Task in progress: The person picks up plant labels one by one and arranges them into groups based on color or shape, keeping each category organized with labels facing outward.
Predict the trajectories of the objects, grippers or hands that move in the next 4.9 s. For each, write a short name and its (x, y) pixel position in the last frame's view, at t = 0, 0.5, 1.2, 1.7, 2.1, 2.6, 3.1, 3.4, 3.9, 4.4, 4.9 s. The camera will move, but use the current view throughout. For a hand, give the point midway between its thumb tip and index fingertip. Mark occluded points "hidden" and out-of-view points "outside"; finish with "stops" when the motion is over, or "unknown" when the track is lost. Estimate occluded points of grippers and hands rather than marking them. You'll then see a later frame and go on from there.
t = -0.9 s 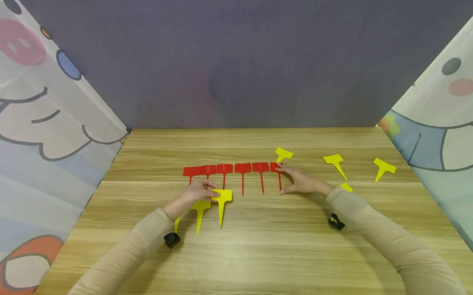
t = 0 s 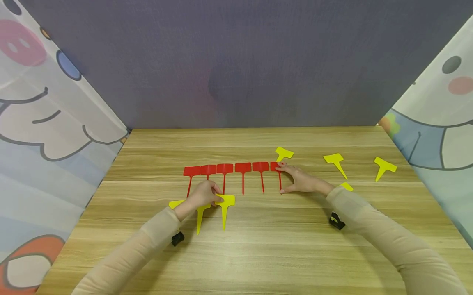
left hand: (220, 202) (220, 202) (220, 201) (210, 190) (203, 196) (188, 202) (180, 214) (179, 220) (177, 223) stops

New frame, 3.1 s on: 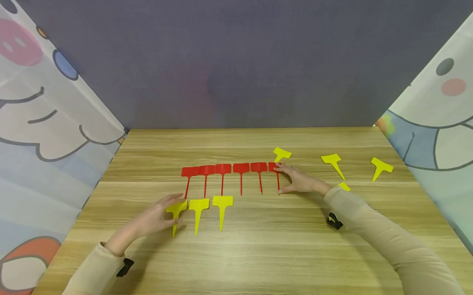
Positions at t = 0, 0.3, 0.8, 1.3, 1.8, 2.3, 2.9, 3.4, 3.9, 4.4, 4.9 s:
left hand: (179, 215) (177, 220) (175, 223) stops

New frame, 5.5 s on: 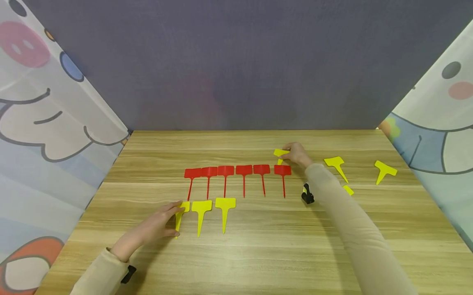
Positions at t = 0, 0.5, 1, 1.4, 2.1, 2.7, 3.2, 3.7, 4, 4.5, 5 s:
yellow T-shaped plant label: (282, 156) (282, 155) (281, 153) (281, 150) (279, 146) (271, 151) (263, 164) (255, 177) (252, 186) (249, 198) (249, 205)
right hand: (283, 154) (283, 153) (284, 150) (285, 145) (286, 141) (278, 146) (268, 157) (260, 171) (256, 180) (253, 192) (251, 200)

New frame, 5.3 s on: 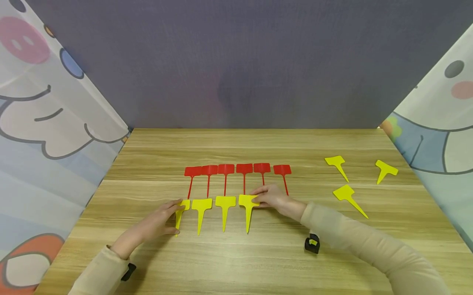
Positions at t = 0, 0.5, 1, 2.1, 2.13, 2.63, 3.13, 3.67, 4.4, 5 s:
right hand: (251, 201) (249, 203) (248, 204) (250, 200) (251, 200) (259, 200) (278, 195) (304, 187) (332, 179) (346, 181)

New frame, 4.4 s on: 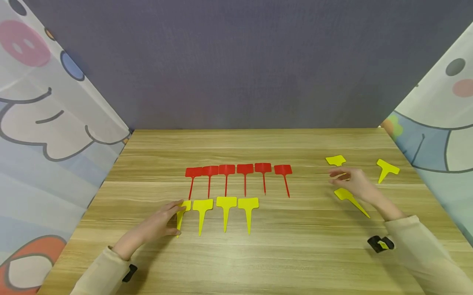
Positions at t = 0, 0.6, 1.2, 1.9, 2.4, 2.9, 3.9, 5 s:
yellow T-shaped plant label: (350, 197) (350, 197) (350, 197) (349, 196) (349, 197) (349, 196) (343, 194) (323, 193)
right hand: (333, 178) (347, 181) (348, 189) (345, 191) (346, 193) (346, 193) (344, 185) (329, 184)

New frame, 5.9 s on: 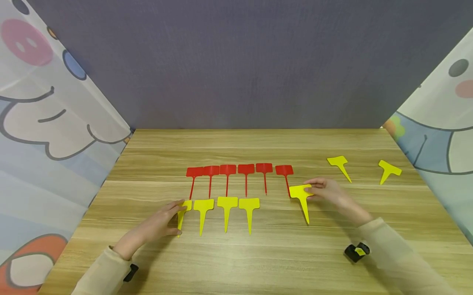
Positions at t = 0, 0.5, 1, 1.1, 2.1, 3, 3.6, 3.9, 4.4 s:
yellow T-shaped plant label: (302, 197) (289, 201) (281, 204) (280, 204) (274, 207) stops
right hand: (308, 189) (294, 195) (286, 196) (285, 197) (278, 202) (274, 203) (274, 204) (275, 204) (278, 198)

